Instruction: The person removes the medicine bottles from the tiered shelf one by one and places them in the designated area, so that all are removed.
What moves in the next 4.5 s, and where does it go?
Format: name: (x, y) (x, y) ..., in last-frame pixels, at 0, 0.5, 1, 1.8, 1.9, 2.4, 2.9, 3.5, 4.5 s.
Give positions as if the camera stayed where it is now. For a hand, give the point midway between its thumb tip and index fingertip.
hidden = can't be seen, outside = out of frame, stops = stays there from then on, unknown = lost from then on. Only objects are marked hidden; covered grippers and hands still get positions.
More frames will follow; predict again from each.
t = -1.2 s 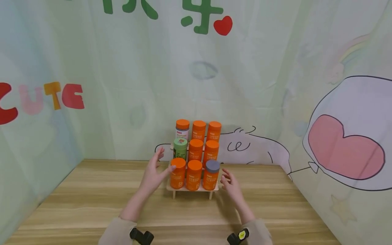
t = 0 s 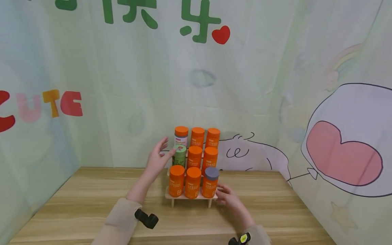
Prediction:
white-labeled bottle with orange cap: (181, 138) (181, 138) (181, 138) (181, 137) (181, 138) (181, 138) (181, 138) (178, 136) (168, 134)
left hand: (165, 142) (166, 135) (167, 127) (174, 130) (174, 130) (176, 133) (176, 133) (173, 131) (163, 126)

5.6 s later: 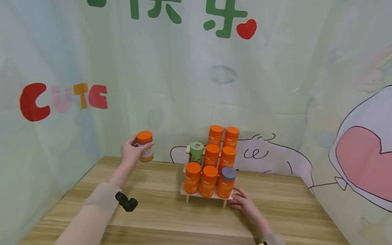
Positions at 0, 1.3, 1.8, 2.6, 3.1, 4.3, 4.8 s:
white-labeled bottle with orange cap: (146, 146) (122, 167) stops
left hand: (140, 137) (117, 159) (115, 161) (115, 161) (115, 155) (154, 130) (183, 122)

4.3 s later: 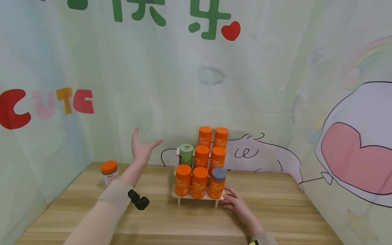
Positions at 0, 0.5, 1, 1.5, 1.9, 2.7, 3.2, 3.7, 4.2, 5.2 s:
orange medicine bottle: (205, 138) (205, 138) (205, 138) (205, 138) (204, 139) (205, 139) (202, 136) (189, 128) (169, 129) (138, 151)
left hand: (143, 133) (172, 124) (190, 123) (199, 128) (200, 131) (200, 131) (197, 128) (183, 119) (162, 121) (130, 142)

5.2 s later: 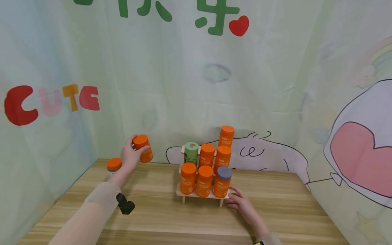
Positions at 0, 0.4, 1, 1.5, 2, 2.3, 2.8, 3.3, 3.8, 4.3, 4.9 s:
orange medicine bottle: (143, 148) (139, 157) (136, 166) (136, 170) stops
left hand: (136, 139) (131, 148) (128, 156) (129, 160) (129, 162) (130, 160) (132, 154) (141, 145) (154, 136) (171, 128) (194, 123)

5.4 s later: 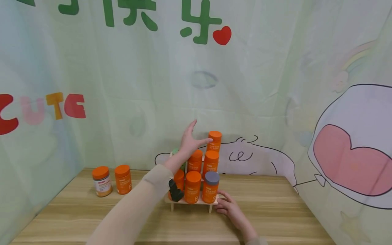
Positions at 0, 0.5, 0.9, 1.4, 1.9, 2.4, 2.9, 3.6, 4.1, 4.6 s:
orange medicine bottle: (214, 143) (214, 143) (214, 143) (214, 142) (214, 142) (213, 142) (210, 138) (194, 130) (179, 131) (164, 133)
left hand: (197, 128) (204, 128) (209, 131) (209, 133) (208, 135) (208, 136) (203, 131) (187, 123) (172, 123) (157, 125)

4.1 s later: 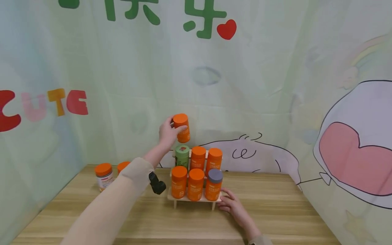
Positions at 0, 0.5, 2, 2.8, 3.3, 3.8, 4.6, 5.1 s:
orange medicine bottle: (182, 128) (167, 131) (144, 159) (146, 171) (147, 174) stops
left hand: (174, 120) (159, 122) (135, 150) (138, 162) (139, 165) (140, 166) (144, 157) (150, 147)

